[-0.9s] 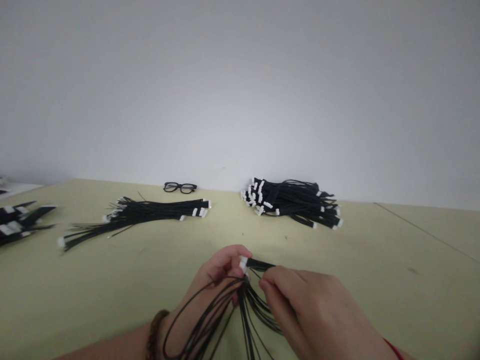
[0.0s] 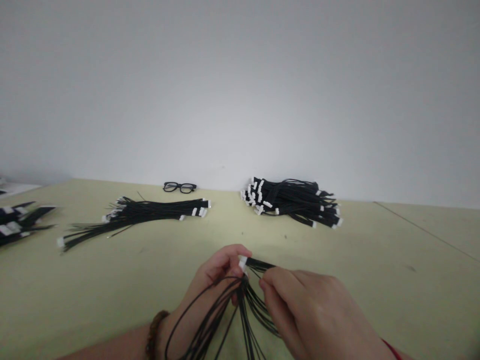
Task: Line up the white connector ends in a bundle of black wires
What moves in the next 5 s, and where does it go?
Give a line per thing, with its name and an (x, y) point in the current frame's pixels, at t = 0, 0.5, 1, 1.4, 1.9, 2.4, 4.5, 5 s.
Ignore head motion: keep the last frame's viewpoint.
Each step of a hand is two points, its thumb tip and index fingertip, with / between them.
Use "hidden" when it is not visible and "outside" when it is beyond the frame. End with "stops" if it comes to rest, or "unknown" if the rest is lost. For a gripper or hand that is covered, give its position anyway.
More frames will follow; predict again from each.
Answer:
black wire bundle with white connectors: (244, 295) (248, 302) (245, 293) (251, 296) (246, 288) (250, 293) (253, 305) (248, 292)
left hand: (243, 265)/(249, 254) (251, 273)/(255, 266) (249, 267)/(249, 258) (247, 272)/(252, 270) (245, 264)/(246, 255) (243, 266)/(247, 257) (250, 286)/(258, 278) (247, 265)/(246, 252)
right hand: (270, 282)/(274, 310) (273, 283)/(272, 307) (255, 298)/(250, 319) (247, 294)/(244, 310) (297, 274)/(292, 288) (306, 266)/(308, 264) (271, 289)/(273, 312) unknown

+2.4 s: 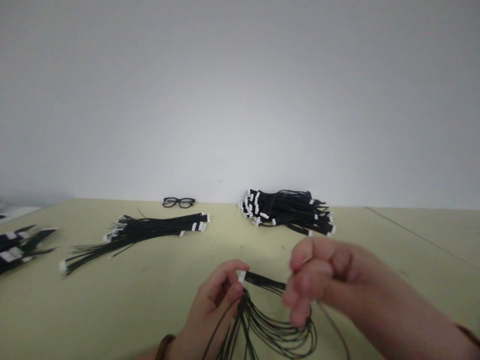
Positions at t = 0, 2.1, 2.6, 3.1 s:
black wire bundle with white connectors: (247, 305) (251, 317) (247, 305) (246, 311)
left hand: (241, 280)/(245, 271) (248, 298)/(256, 290) (245, 278)/(244, 266) (245, 285)/(249, 274)
right hand: (292, 277)/(295, 275) (266, 300)/(271, 323) unknown

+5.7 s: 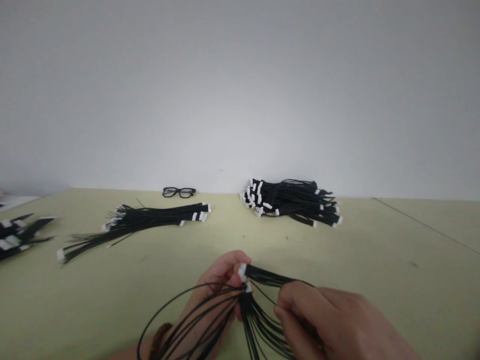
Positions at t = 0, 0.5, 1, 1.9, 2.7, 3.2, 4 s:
left hand: (240, 286)/(236, 260) (249, 279)/(252, 268) (249, 280)/(255, 270) (251, 275)/(249, 265) (254, 273)/(252, 265) (248, 272)/(244, 255) (244, 277)/(249, 268)

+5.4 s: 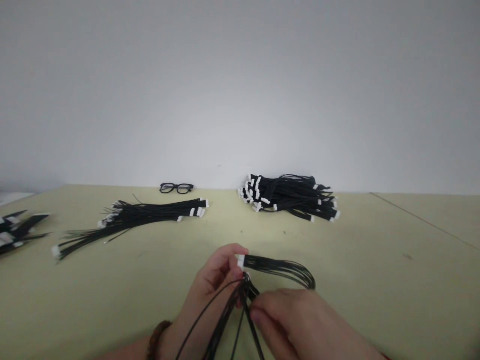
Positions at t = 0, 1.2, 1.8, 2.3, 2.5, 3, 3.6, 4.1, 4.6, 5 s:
black wire bundle with white connectors: (246, 293) (245, 292) (246, 300) (246, 301) (246, 301) (251, 304) (245, 293) (245, 294) (245, 290) (245, 294)
left hand: (245, 266)/(246, 256) (238, 262)/(243, 252) (241, 275)/(246, 265) (242, 274)/(247, 265) (243, 273)/(247, 265) (248, 276)/(252, 268) (245, 269)/(244, 256) (248, 269)/(247, 262) (245, 260)/(246, 254) (240, 267)/(242, 257)
right hand: (260, 313)/(257, 341) (305, 267)/(300, 289) (273, 292)/(279, 317) (275, 291)/(278, 316) (272, 291)/(274, 314) (274, 294)/(274, 315) (256, 310)/(248, 323) (255, 305)/(259, 328) (333, 215)/(321, 225) (280, 272)/(285, 288)

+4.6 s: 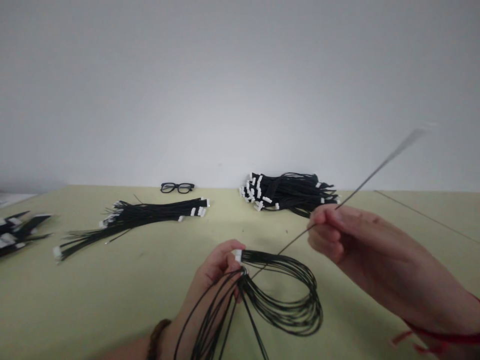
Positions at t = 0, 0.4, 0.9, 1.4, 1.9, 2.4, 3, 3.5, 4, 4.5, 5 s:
black wire bundle with white connectors: (246, 289) (246, 294) (246, 297) (246, 298) (250, 300) (241, 287) (245, 291) (244, 287) (246, 299) stops
left hand: (246, 259)/(247, 253) (240, 266)/(243, 256) (241, 272)/(244, 261) (241, 269)/(245, 259) (249, 269)/(251, 264) (241, 258)/(241, 247) (240, 265)/(244, 254) (240, 259)/(242, 248) (238, 272)/(242, 260) stops
right hand: (337, 210)/(325, 221) (283, 271)/(287, 287) (279, 288)/(281, 308) (278, 288)/(280, 313) (276, 291)/(275, 305) unknown

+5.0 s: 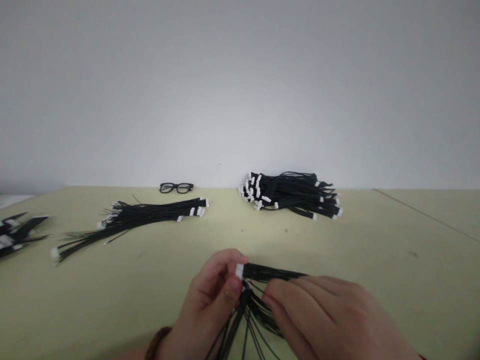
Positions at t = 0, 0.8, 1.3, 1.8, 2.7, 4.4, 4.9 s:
black wire bundle with white connectors: (246, 302) (247, 303) (249, 307) (246, 293) (248, 296) (245, 295) (241, 287)
left hand: (240, 276)/(243, 264) (239, 277)/(244, 264) (245, 281)/(249, 272) (242, 264)/(242, 254) (239, 265)/(243, 258) (240, 263)/(243, 256) (238, 257)/(241, 251)
right hand: (273, 298)/(279, 323) (290, 297)/(281, 326) (289, 303)/(275, 325) (261, 324)/(263, 337) (325, 235)/(325, 249) unknown

